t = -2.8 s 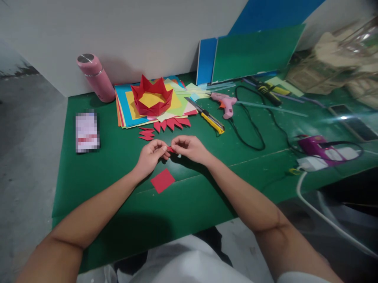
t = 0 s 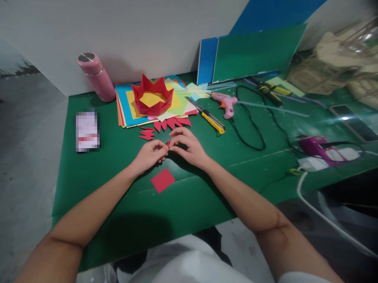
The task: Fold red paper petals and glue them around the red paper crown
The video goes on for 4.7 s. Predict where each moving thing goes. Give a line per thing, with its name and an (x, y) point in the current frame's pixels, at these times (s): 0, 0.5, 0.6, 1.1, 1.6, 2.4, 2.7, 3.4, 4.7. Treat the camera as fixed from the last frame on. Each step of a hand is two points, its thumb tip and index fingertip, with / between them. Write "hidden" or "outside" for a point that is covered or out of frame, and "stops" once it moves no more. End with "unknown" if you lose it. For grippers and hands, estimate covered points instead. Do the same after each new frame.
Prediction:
right hand: (170, 147)/(170, 148) (170, 148)/(173, 147) (171, 148)/(173, 147) (171, 147)/(174, 140) (171, 147)/(175, 139) (172, 143)/(175, 133) (171, 147)/(177, 136) (170, 144)/(174, 148) (173, 147)/(175, 148)

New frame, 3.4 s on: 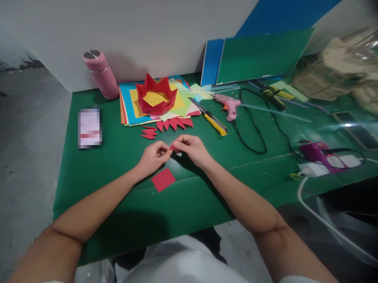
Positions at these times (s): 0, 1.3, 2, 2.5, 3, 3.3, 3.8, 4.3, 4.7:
folded red paper petal: (172, 148) (173, 148) (167, 135) (151, 139) (147, 139) stops
red paper square: (163, 179) (163, 179) (163, 179) (163, 179) (171, 155) (174, 143) (170, 145) (173, 151) (168, 150)
left hand: (173, 152)/(168, 153) (174, 150)/(172, 151) (161, 137)/(159, 141) (144, 135)/(148, 137) (169, 151)/(169, 145) (170, 149)/(165, 142) (169, 147)/(164, 139) (174, 152)/(169, 151) (172, 148)/(165, 145)
right hand: (172, 144)/(176, 148) (175, 147)/(177, 148) (177, 139)/(179, 139) (179, 135)/(181, 138) (166, 160)/(165, 158) (171, 148)/(174, 141) (166, 152)/(167, 154) (163, 156)/(171, 160) (169, 146)/(172, 148)

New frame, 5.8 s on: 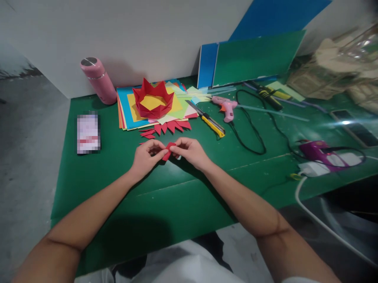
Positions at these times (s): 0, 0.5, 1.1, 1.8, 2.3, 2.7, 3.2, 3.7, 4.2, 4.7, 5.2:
red paper square: (168, 152) (169, 152) (170, 152) (169, 151) (169, 150) (169, 148) (170, 147) (170, 146) (163, 142) (168, 148) (169, 147)
left hand: (168, 151)/(164, 149) (170, 150)/(164, 150) (169, 151)/(172, 151) (168, 150)/(170, 144) (167, 148)/(170, 141) (170, 153)/(171, 140) (171, 155)/(171, 139) (170, 154)/(171, 140) (163, 143)/(160, 133) (171, 152)/(169, 140) (172, 156)/(171, 138)
right hand: (169, 148)/(174, 150) (170, 147)/(177, 150) (171, 144)/(177, 150) (169, 147)/(174, 154) (167, 149)/(173, 155) (167, 149)/(173, 155) (168, 151)/(172, 154) (167, 152)/(173, 155) (165, 157)/(169, 159) (170, 146)/(171, 144) (168, 154)/(170, 146)

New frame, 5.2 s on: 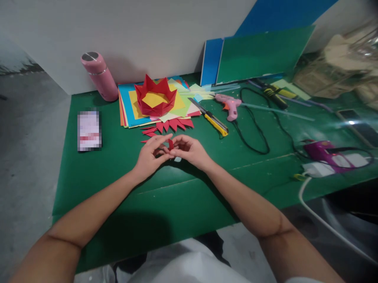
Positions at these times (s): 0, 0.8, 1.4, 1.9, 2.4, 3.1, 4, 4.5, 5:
red paper square: (171, 145) (175, 151) stops
left hand: (174, 155)/(173, 136) (164, 155)/(175, 156) (166, 155)/(176, 156) (165, 153)/(174, 154) (166, 154)/(174, 154) (166, 154)/(175, 155) (166, 155)/(174, 155) (167, 155)/(175, 155) (164, 155)/(175, 150)
right hand: (170, 153)/(171, 145) (174, 146)/(172, 144) (175, 144)/(174, 146) (175, 146)/(173, 148) (175, 146)/(174, 149) (174, 146)/(174, 149) (178, 148)/(174, 148) (178, 148)/(174, 149) (181, 145)/(176, 148)

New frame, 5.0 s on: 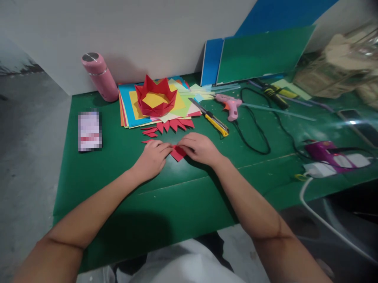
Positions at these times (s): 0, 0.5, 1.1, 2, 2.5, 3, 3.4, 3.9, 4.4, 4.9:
right hand: (181, 145)/(176, 148) (188, 142)/(180, 147) (183, 143)/(177, 148) (188, 147)/(177, 143) (180, 155)/(176, 149) (179, 154)/(177, 155) stops

